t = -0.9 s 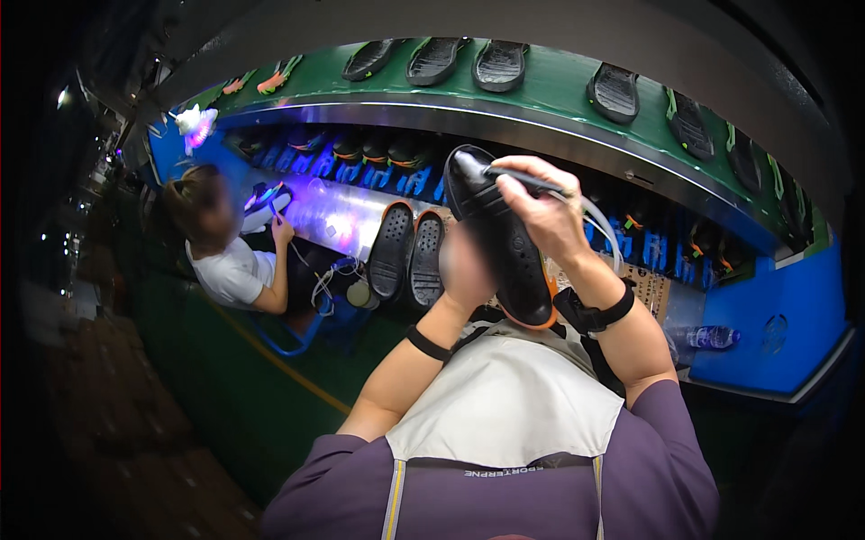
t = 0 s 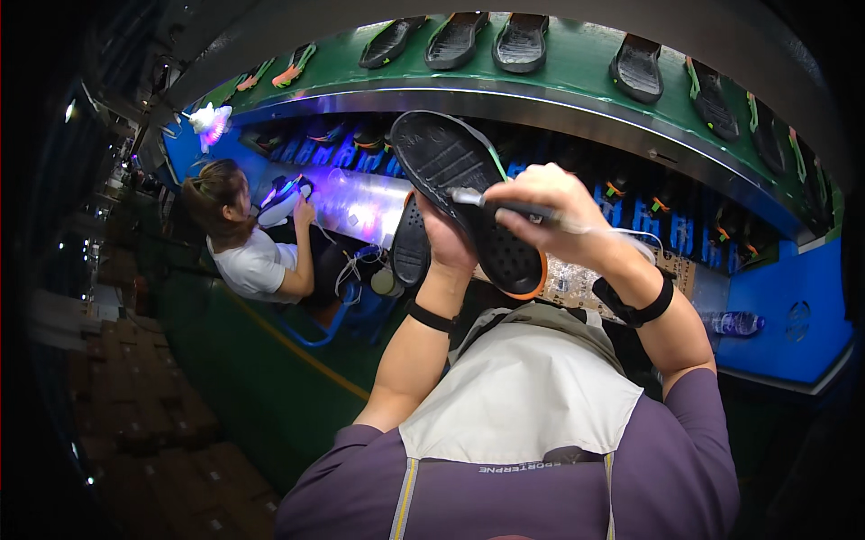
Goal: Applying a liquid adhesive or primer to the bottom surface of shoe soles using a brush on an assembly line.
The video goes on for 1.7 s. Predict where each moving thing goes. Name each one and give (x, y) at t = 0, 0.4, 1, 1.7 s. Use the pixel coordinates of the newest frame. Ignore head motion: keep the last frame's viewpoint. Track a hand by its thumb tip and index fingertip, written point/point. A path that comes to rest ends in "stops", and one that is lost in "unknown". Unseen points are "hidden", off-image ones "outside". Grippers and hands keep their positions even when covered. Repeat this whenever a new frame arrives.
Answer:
black shoe sole with green and orange trim: (466, 200) (426, 174) (412, 144) (538, 136)
glue brush with feed tube: (507, 205) (500, 255) (521, 258) (539, 209)
left hand: (412, 184)/(463, 153) (380, 166)/(455, 141) (346, 137)/(443, 108) (525, 78)/(554, 118)
right hand: (503, 223)/(491, 201) (499, 267)/(479, 246) (523, 275)/(494, 252) (531, 245)/(507, 227)

